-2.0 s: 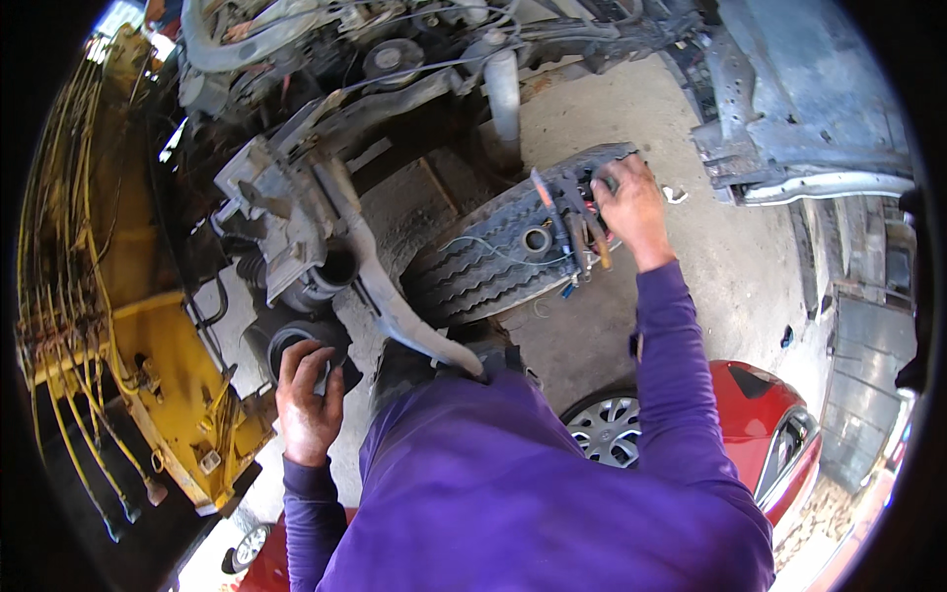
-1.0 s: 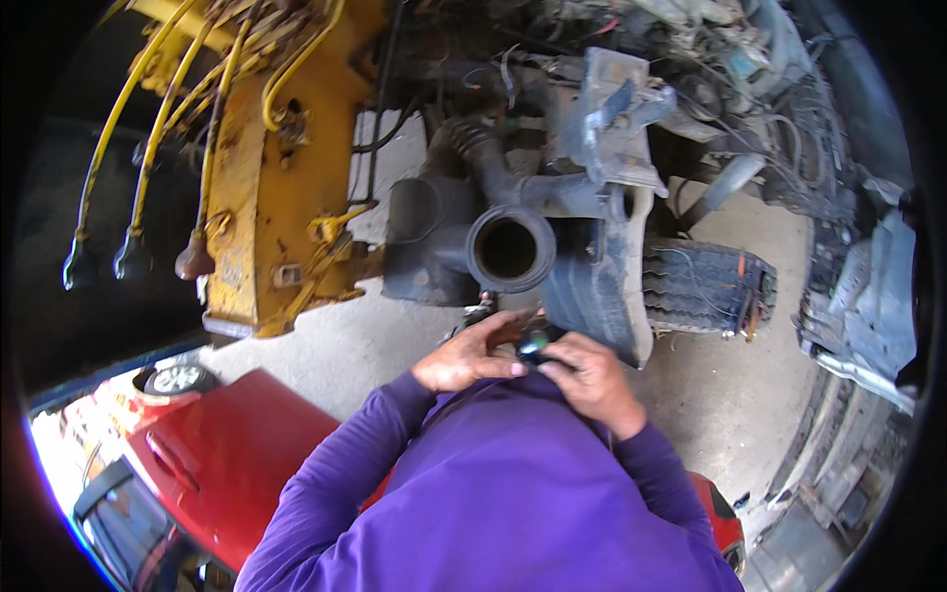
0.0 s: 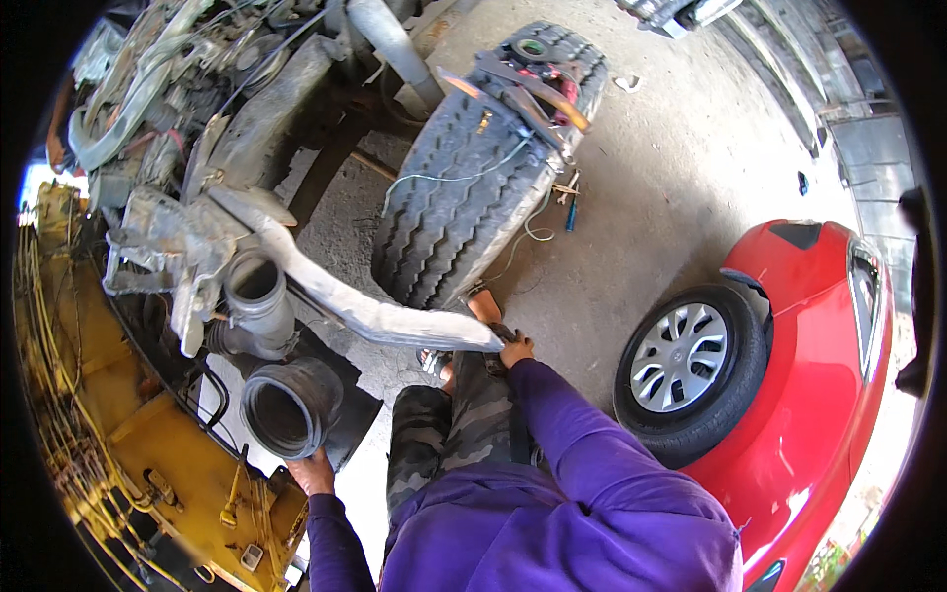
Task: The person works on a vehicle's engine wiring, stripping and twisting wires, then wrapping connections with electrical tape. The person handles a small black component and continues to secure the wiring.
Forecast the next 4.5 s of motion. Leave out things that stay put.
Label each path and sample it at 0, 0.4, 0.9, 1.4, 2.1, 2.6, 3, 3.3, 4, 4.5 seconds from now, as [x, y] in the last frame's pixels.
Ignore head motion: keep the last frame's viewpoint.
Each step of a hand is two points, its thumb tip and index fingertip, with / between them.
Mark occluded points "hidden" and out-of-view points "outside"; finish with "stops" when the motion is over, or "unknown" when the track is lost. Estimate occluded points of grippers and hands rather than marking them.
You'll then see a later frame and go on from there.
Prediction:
black electrical tape roll: [354, 459] [351, 457] [546, 310] [513, 335] [570, 262] [540, 295] [493, 345] [430, 409] [378, 373] [388, 428]
small black component with green wire: hidden hidden hidden [606, 180] [594, 166] [612, 276] [552, 401] [502, 377] [337, 286] [360, 325]
dark-handled cutting tool: [530, 115] [530, 115] [530, 115] [530, 115] [530, 115] [530, 115] [530, 115] [514, 105] [540, 233] [517, 322]
left hand: [314, 438]/[289, 432] [366, 460]/[342, 439] [553, 326]/[544, 274] [528, 341]/[518, 336] [585, 261]/[570, 262] [619, 294]/[614, 299] [538, 407]/[541, 407] [392, 375]/[414, 368] [331, 307]/[365, 296] [332, 352]/[395, 370]
right hand: [506, 334]/[515, 333] [488, 384]/[496, 374] [629, 242]/[629, 240] [605, 182]/[602, 181] [595, 167]/[591, 168] [629, 284]/[625, 269] [577, 410]/[575, 377] [526, 140]/[537, 102] [561, 279]/[560, 245] [555, 355]/[522, 306]

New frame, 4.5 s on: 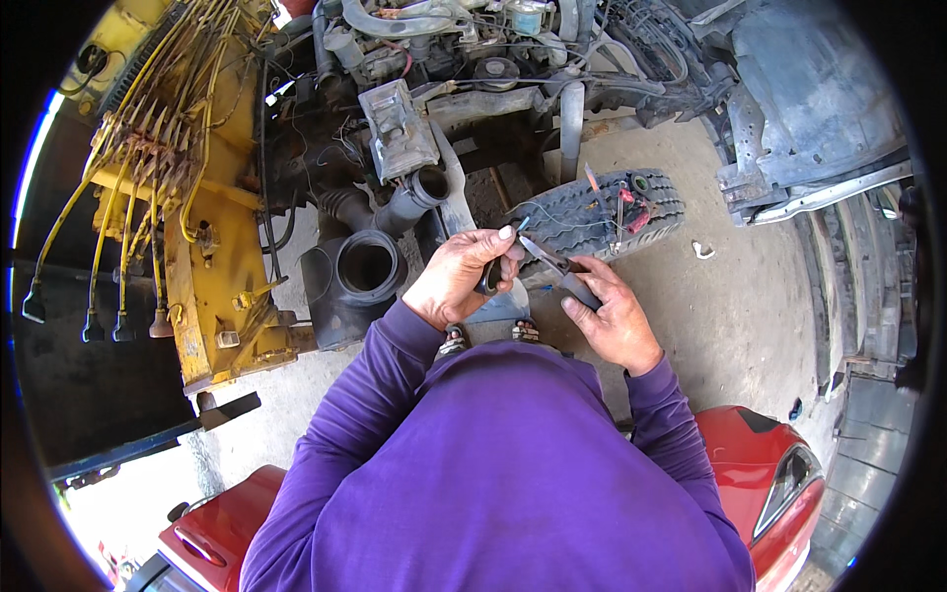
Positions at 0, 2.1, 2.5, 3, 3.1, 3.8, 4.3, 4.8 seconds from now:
black electrical tape roll: [491, 275] [514, 259] [558, 237] [534, 240] [534, 243] [543, 230] [519, 247] [508, 260]
dark-handled cutting tool: [564, 277] [622, 220] stops
left hand: [504, 227]/[512, 255] [501, 231]/[509, 229] [519, 223]/[528, 222] [506, 215]/[509, 213] [511, 215]/[512, 213] [509, 208]/[515, 208] [503, 196]/[505, 200] [506, 199]/[511, 208]
right hand: [568, 306]/[566, 277] [557, 261]/[562, 248] [552, 252]/[549, 229] [535, 259]/[544, 234] [535, 263]/[540, 234] [545, 258]/[545, 226] [530, 271]/[529, 249] [531, 258]/[523, 240]

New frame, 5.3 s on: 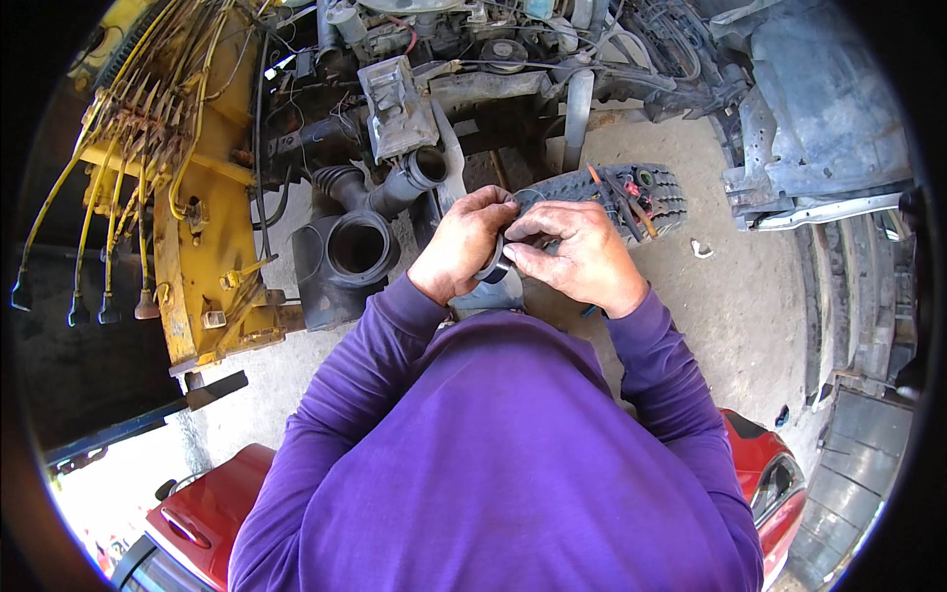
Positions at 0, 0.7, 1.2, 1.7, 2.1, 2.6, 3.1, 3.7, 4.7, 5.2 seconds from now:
black electrical tape roll: [494, 262] [494, 260] [495, 268] [492, 275] [491, 271] [503, 283] [497, 283] [498, 286] stops
left hand: [512, 208]/[522, 213] [506, 198]/[508, 203] [510, 213]/[515, 223] [513, 213]/[517, 218] [516, 214]/[523, 221] [522, 240]/[535, 239] [517, 230]/[524, 235] stops
right hand: [520, 254]/[516, 239] [522, 257]/[525, 246] [540, 235]/[535, 227] [521, 269]/[524, 258] [525, 268]/[522, 257] [525, 246]/[529, 238] [527, 275]/[522, 262] [521, 275]/[516, 261] [522, 282]/[519, 264] [522, 282]/[530, 272]

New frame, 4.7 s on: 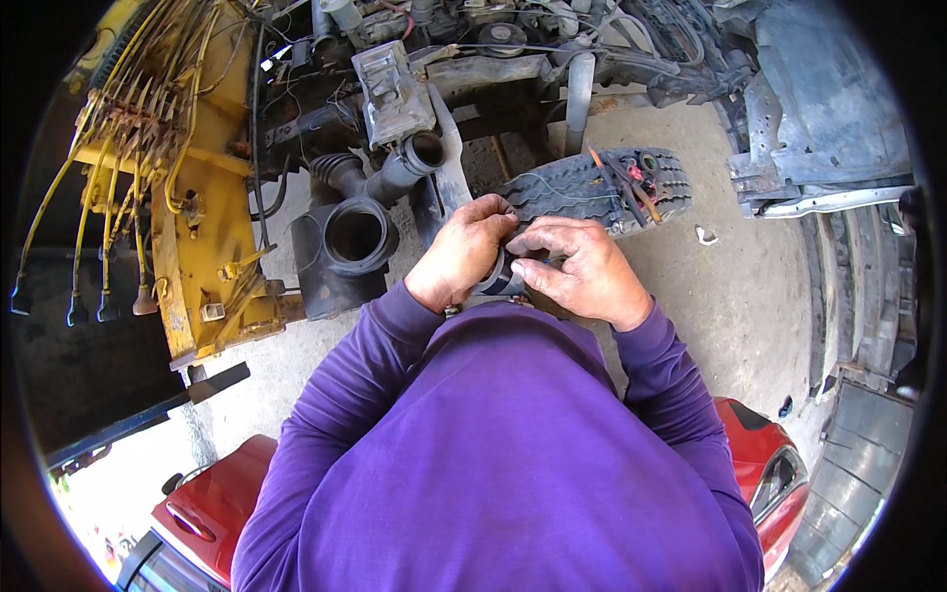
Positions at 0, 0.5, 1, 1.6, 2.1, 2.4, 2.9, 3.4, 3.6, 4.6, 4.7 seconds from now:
black electrical tape roll: [500, 274] [496, 279] [486, 251] [536, 224] [525, 234] [524, 233] [526, 238] [549, 253] stops
left hand: [514, 216]/[521, 221] [515, 218]/[518, 219] [470, 185]/[478, 192] [482, 221]/[493, 218] [515, 221]/[512, 215] [501, 208]/[511, 214] [515, 221]/[504, 221] [463, 229]/[460, 244] [460, 231]/[457, 253] [482, 228]/[491, 220] [491, 236]/[498, 226]
right hand: [521, 267]/[518, 249] [521, 268]/[529, 258] [506, 261]/[501, 257] [536, 241]/[541, 229] [527, 250]/[528, 233] [533, 251]/[530, 247] [534, 251]/[527, 236] [553, 273]/[543, 216] [552, 271]/[542, 218] [547, 270]/[540, 214] [559, 258]/[538, 206]

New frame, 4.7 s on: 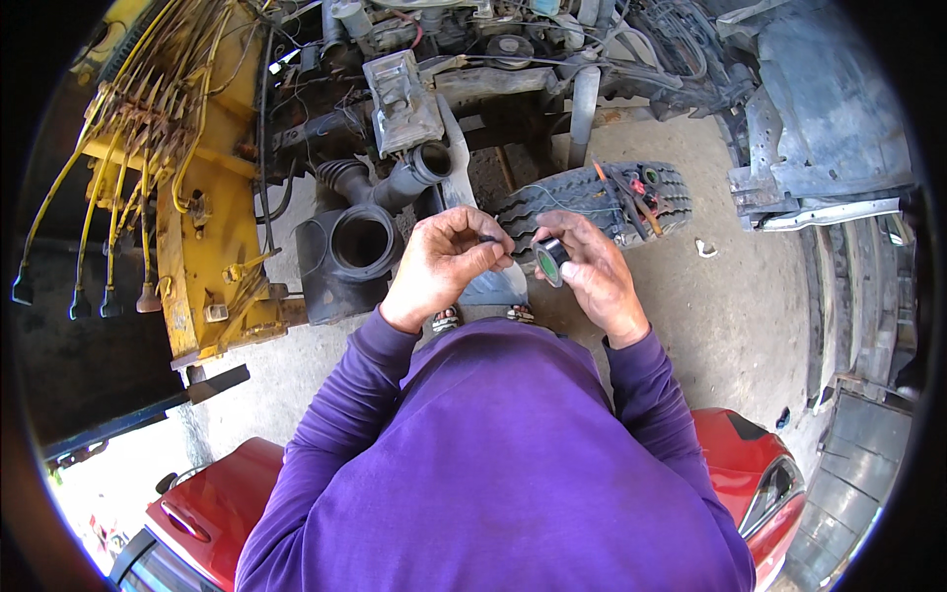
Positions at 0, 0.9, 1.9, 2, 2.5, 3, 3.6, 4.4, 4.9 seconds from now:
black electrical tape roll: [550, 262] [553, 256] [545, 259] [545, 260] [531, 272] [535, 243] [539, 238] [539, 222] [523, 233]
small black component with green wire: [490, 240] [503, 224] [511, 230] [509, 229] [498, 223] [503, 230] [505, 220] [520, 226] [507, 216]
left hand: [496, 247]/[504, 237] [494, 228]/[511, 223] [501, 232]/[506, 232] [508, 229]/[509, 227] [491, 217]/[497, 219] [526, 253]/[519, 224] [500, 228]/[503, 223] [516, 236]/[514, 218] [500, 223]/[504, 223]
right hand: [563, 269]/[543, 218] [562, 275]/[548, 218] [575, 257]/[523, 230] [574, 261]/[523, 232] [541, 284]/[524, 233] [548, 263]/[541, 244] [541, 260]/[540, 242] [537, 253]/[534, 229] [533, 259]/[529, 240]

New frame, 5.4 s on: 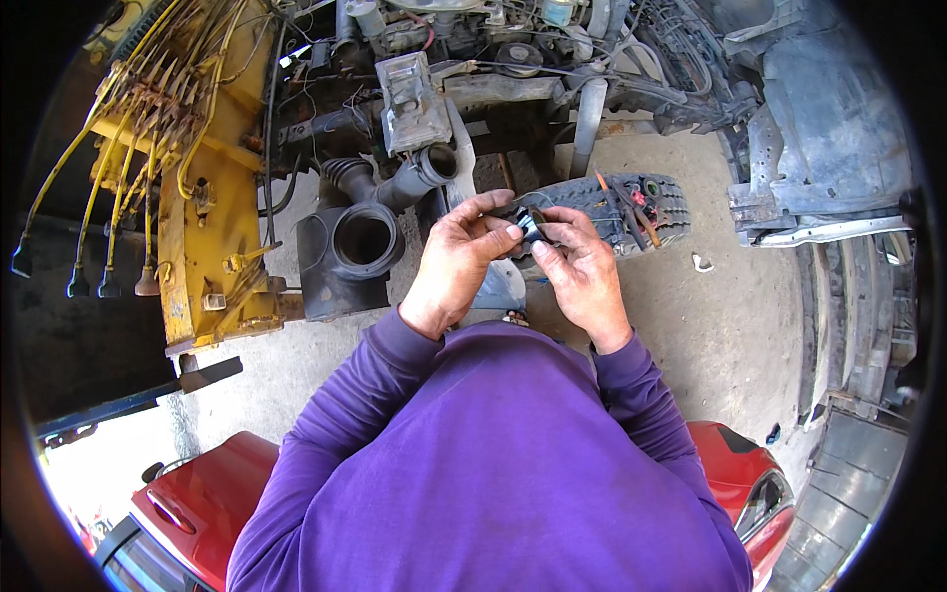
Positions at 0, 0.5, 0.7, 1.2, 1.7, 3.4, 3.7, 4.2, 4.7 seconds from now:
black electrical tape roll: [530, 231] [531, 228] [530, 228] [532, 237] [540, 239] [579, 254] [585, 246] [578, 241] [579, 233]
small black component with green wire: [516, 216] [521, 215] [521, 215] [514, 224] [499, 230] [489, 244] [501, 232] [514, 230] [520, 226]
left hand: [513, 227]/[513, 209] [518, 230]/[519, 216] [515, 222]/[518, 217] [505, 227]/[507, 225] [494, 232]/[496, 230] [477, 240]/[484, 228] [494, 231]/[499, 220] [508, 231]/[512, 220] [516, 223]/[518, 211]
right hand: [537, 249]/[535, 231] [537, 250]/[537, 230] [539, 248]/[539, 234] [536, 260]/[534, 241] [541, 265]/[549, 244] [571, 269]/[579, 251] [574, 254]/[586, 242] [568, 249]/[578, 236] [569, 243]/[580, 229]

